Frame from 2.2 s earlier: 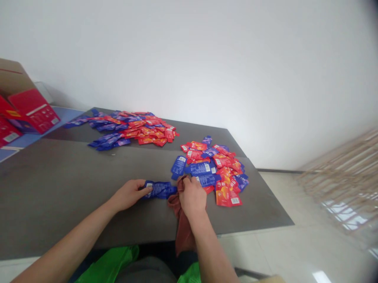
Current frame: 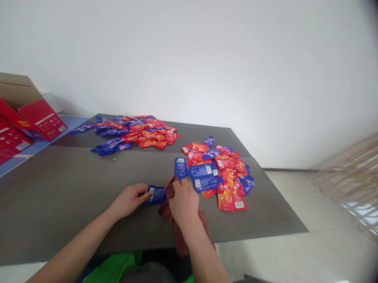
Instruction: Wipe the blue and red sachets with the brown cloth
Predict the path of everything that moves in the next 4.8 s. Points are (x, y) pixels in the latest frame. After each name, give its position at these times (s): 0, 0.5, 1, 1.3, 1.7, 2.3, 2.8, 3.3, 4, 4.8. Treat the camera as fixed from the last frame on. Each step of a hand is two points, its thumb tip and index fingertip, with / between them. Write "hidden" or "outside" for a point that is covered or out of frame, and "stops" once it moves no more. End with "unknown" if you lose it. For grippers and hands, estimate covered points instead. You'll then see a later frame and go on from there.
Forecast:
brown cloth: (173, 217) (176, 220) (177, 220) (167, 224) (156, 207) (151, 212) (182, 226) (182, 226) (182, 226) (155, 223)
blue sachet: (157, 195) (159, 195) (160, 195) (153, 194) (163, 195) (178, 196) (163, 196) (162, 197) (165, 194) (165, 189)
right hand: (174, 192)/(172, 189) (178, 191)/(176, 189) (180, 190)/(178, 188) (169, 193)/(167, 192) (161, 194)/(161, 192) (159, 194)/(158, 193) (191, 206)/(190, 204) (190, 206)/(190, 207) (190, 206)/(190, 206) (162, 204)/(162, 205)

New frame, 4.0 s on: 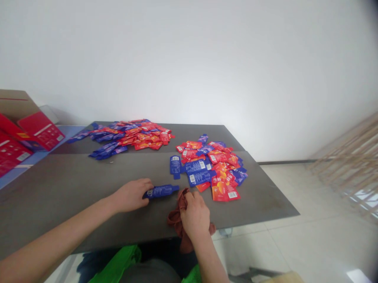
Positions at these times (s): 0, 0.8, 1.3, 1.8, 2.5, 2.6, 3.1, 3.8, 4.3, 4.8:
brown cloth: (178, 219) (151, 216) (178, 222) (179, 221) (160, 212) (152, 216) (149, 215) (174, 222) (179, 223) (180, 223)
blue sachet: (161, 191) (160, 186) (154, 196) (156, 196) (149, 199) (146, 204) (172, 188) (155, 195) stops
left hand: (146, 199)/(154, 192) (151, 198)/(151, 203) (149, 199)/(139, 210) (149, 198)/(139, 210) (149, 199)/(144, 209) stops
right hand: (186, 201)/(185, 201) (157, 199)/(158, 200) (173, 180)/(173, 180) (178, 184)/(177, 183) (160, 190)/(161, 189) (155, 194)/(156, 193) (154, 193)/(156, 192) (174, 186)/(172, 185) (176, 185)/(176, 183) (180, 186)/(178, 185)

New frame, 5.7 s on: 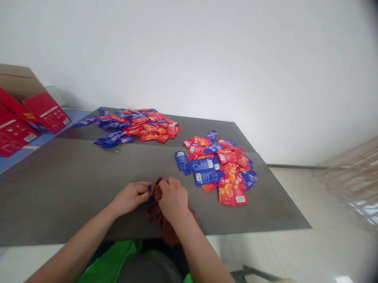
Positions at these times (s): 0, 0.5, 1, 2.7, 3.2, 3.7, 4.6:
brown cloth: (159, 213) (178, 223) (176, 210) hidden hidden hidden (170, 215)
blue sachet: (151, 193) (157, 188) hidden (220, 158) stops
blue sachet: hidden hidden hidden hidden (106, 134) (94, 132) (158, 188)
left hand: (153, 193)/(152, 202) (147, 186)/(139, 196) unknown
right hand: (165, 187)/(165, 187) (186, 211)/(182, 207) (179, 212)/(179, 209) unknown

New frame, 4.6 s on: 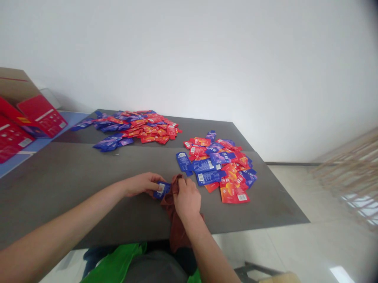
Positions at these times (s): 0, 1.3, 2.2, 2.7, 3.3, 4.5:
brown cloth: (175, 216) (177, 222) (147, 211) (157, 210) (163, 215) (178, 225)
blue sachet: (162, 190) (160, 198) (176, 190) (183, 190) (155, 195) (163, 198)
left hand: (164, 191)/(169, 188) (163, 199)/(162, 199) (162, 199)/(161, 195) (162, 197)/(161, 199) stops
right hand: (176, 186)/(177, 185) (177, 191)/(177, 192) (156, 197)/(157, 195) (167, 194)/(167, 194) (167, 196)/(167, 196) (179, 192)/(179, 193)

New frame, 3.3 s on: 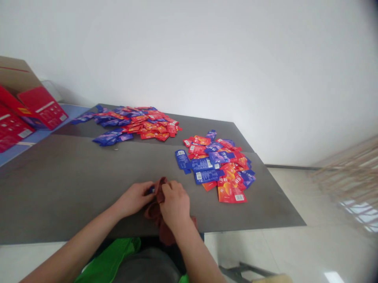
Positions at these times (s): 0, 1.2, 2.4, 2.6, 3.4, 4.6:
brown cloth: (159, 211) (174, 221) (184, 219) (162, 207) (179, 219) (183, 222)
blue sachet: (152, 190) (160, 194) (162, 195) (152, 189) (159, 191) (157, 189)
left hand: (158, 193)/(157, 195) (157, 194)/(156, 196) (158, 193)/(158, 196) (159, 194)/(160, 195) (155, 187)/(154, 189) (145, 181)/(149, 185)
right hand: (164, 192)/(164, 192) (176, 188)/(177, 190) (184, 183)/(184, 186) (168, 189)/(168, 191) (184, 204)/(182, 200) (173, 194)/(176, 202)

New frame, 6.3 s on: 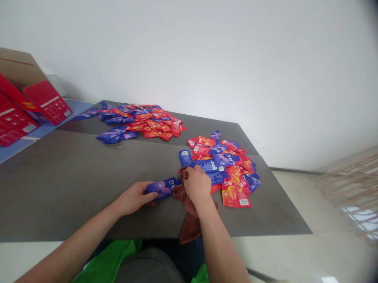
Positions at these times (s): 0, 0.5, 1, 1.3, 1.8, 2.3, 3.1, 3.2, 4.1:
brown cloth: (189, 212) (183, 210) (173, 214) (202, 212) (211, 217) (216, 219) (173, 217) (189, 218) (171, 222)
blue sachet: (162, 189) (162, 186) (161, 188) (158, 188) (163, 191) (166, 194) (164, 194) (167, 196) (162, 194)
right hand: (187, 174)/(186, 175) (181, 179)/(180, 180) (178, 185)/(177, 186) (173, 185)/(174, 186) (179, 186)/(180, 186) (186, 189)/(186, 188) (180, 193)/(179, 194) (192, 190)/(192, 192) (177, 197)/(176, 198)

